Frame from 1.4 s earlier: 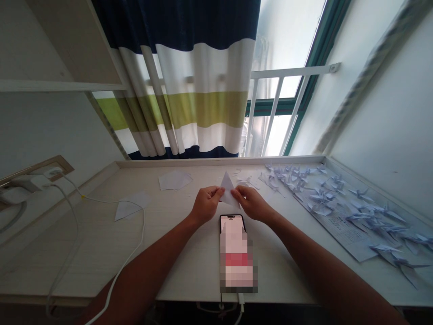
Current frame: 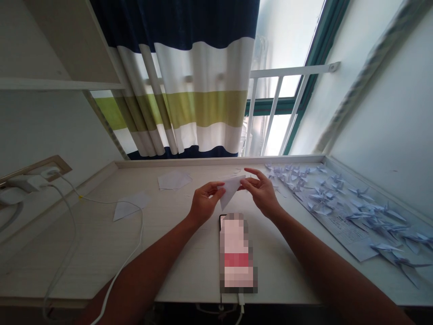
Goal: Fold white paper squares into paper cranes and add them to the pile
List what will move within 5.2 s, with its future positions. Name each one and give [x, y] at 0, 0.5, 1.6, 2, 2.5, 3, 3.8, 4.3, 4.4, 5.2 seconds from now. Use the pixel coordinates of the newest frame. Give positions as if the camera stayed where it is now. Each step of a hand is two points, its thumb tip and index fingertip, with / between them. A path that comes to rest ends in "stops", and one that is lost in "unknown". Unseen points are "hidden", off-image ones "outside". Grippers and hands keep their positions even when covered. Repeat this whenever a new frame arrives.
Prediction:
white paper square: [229, 190] [227, 192] [229, 182] [230, 182] [232, 181] [239, 194] [229, 192] [232, 191] [231, 191] [227, 190]
left hand: [226, 189]/[224, 183] [228, 188]/[227, 188] [229, 191]/[228, 195] [233, 196]/[233, 194] [229, 192]/[228, 192] [231, 195]/[230, 188] [226, 187]/[229, 190] [228, 190]/[228, 188] [227, 189]/[226, 187] [221, 182]/[220, 182]
right hand: [241, 179]/[241, 173] [240, 180]/[239, 183] [242, 181]/[242, 172] [240, 183]/[238, 173] [243, 178]/[241, 175] [238, 186]/[245, 185] [236, 184]/[238, 187] [236, 184]/[235, 186] [237, 184]/[236, 185] [234, 188]/[231, 189]

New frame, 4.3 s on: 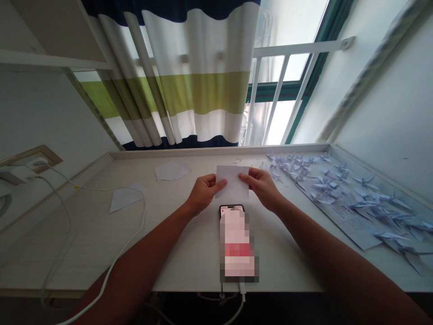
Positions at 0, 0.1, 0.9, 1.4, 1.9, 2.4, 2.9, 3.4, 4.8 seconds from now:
white paper square: [233, 181] [232, 181] [228, 180] [231, 175] [232, 175] [233, 190] [232, 181] [236, 185] [242, 191]
left hand: [229, 180]/[229, 178] [228, 179]/[227, 177] [221, 171]/[220, 172] [222, 174]/[218, 175] [221, 174]/[219, 173] [220, 180]/[225, 182] [236, 190]/[233, 186] [238, 195]/[234, 186] [239, 195]/[234, 201]

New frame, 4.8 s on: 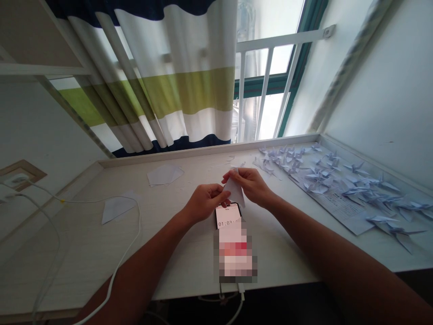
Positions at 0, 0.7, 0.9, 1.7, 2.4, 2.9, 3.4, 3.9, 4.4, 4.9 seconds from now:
white paper square: [234, 189] [234, 191] [234, 192] [232, 191] [224, 177] [225, 177] [219, 179] [222, 176] [226, 176] [226, 175]
left hand: [232, 193]/[228, 199] [231, 192]/[227, 200] [230, 191]/[226, 198] [233, 189]/[231, 191] [234, 188]/[234, 188] [234, 189]/[234, 190] [233, 185]/[232, 183] [232, 184]/[232, 191] [235, 191]/[235, 195] [234, 189]/[235, 195]
right hand: [228, 169]/[224, 180] [233, 166]/[226, 173] [233, 165]/[227, 171] [229, 170]/[228, 176] [230, 168]/[226, 177] [231, 165]/[226, 175] [224, 173]/[223, 184] [228, 168]/[228, 180] [231, 166]/[231, 179] [233, 165]/[233, 178]

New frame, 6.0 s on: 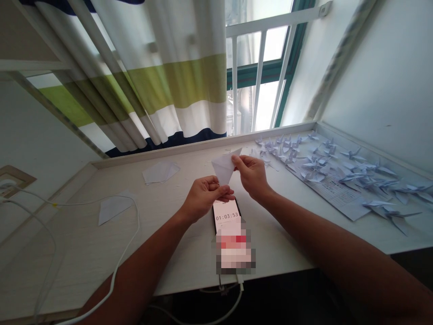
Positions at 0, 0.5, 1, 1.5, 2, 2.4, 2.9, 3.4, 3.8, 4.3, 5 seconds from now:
white paper square: [225, 167] [225, 164] [221, 165] [220, 164] [219, 178] [216, 178] [214, 180] [219, 177] [217, 170] [214, 170] [217, 164]
left hand: [233, 186]/[227, 187] [226, 178]/[224, 184] [219, 175]/[219, 181] [217, 173]/[219, 179] [212, 168]/[223, 179] [211, 171]/[214, 177] [205, 170]/[208, 170] [210, 168]/[208, 170] [212, 169]/[207, 169] [205, 168]/[202, 168] [209, 176]/[211, 166]
right hand: [231, 154]/[230, 166] [241, 146]/[237, 158] [234, 150]/[233, 144] [228, 155]/[226, 161] [225, 159]/[227, 167] [223, 163]/[230, 165] [218, 173]/[219, 168] [221, 167]/[223, 168] [223, 165]/[225, 166] [224, 173]/[218, 169] [219, 169]/[216, 163]

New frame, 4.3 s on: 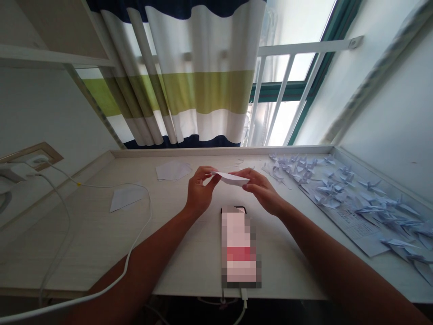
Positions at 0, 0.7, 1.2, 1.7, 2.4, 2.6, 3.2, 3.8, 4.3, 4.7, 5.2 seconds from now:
white paper square: [231, 178] [234, 173] [233, 168] [236, 172] [233, 177] [231, 181] [229, 180] [231, 174] [229, 170] [234, 180] [231, 184]
left hand: [222, 174]/[219, 174] [225, 184]/[228, 173] [227, 179]/[225, 169] [227, 178]/[226, 170] [226, 176]/[223, 166] [228, 178]/[224, 167] [228, 178]/[220, 178] [235, 187]/[225, 171] [229, 181]/[223, 175] [232, 186]/[230, 167] [228, 187]/[228, 171]
right hand: [241, 183]/[235, 178] [237, 178]/[233, 171] [242, 172]/[237, 162] [243, 171]/[242, 169] [241, 180]/[240, 169] [239, 184]/[236, 172] [235, 190]/[233, 179] [237, 186]/[239, 172] [235, 185]/[235, 172] [241, 185]/[238, 158] [242, 185]/[237, 165]

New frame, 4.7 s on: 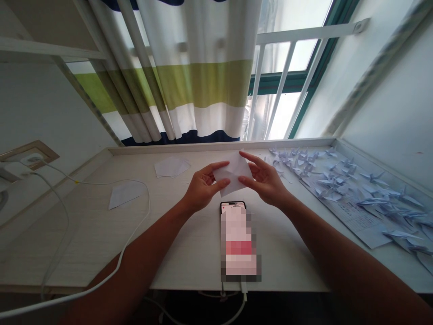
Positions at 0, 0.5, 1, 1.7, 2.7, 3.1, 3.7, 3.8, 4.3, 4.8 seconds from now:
white paper square: [233, 174] [229, 179] [231, 182] [230, 182] [234, 184] [232, 184] [230, 187] [230, 188] [231, 188] [232, 183]
left hand: [231, 181]/[228, 161] [227, 181]/[226, 165] [229, 179]/[227, 169] [227, 175]/[223, 177] [233, 182]/[230, 177] [235, 184]/[232, 185] [233, 179]/[230, 184] [233, 180]/[232, 184] [235, 181]/[231, 185] [230, 175]/[229, 179]
right hand: [239, 180]/[237, 151] [240, 180]/[236, 158] [237, 178]/[236, 169] [237, 174]/[233, 180] [232, 179]/[231, 179] [232, 179]/[232, 183] [228, 179]/[233, 187] [227, 181]/[232, 188] [231, 181]/[234, 191] [237, 177]/[233, 181]

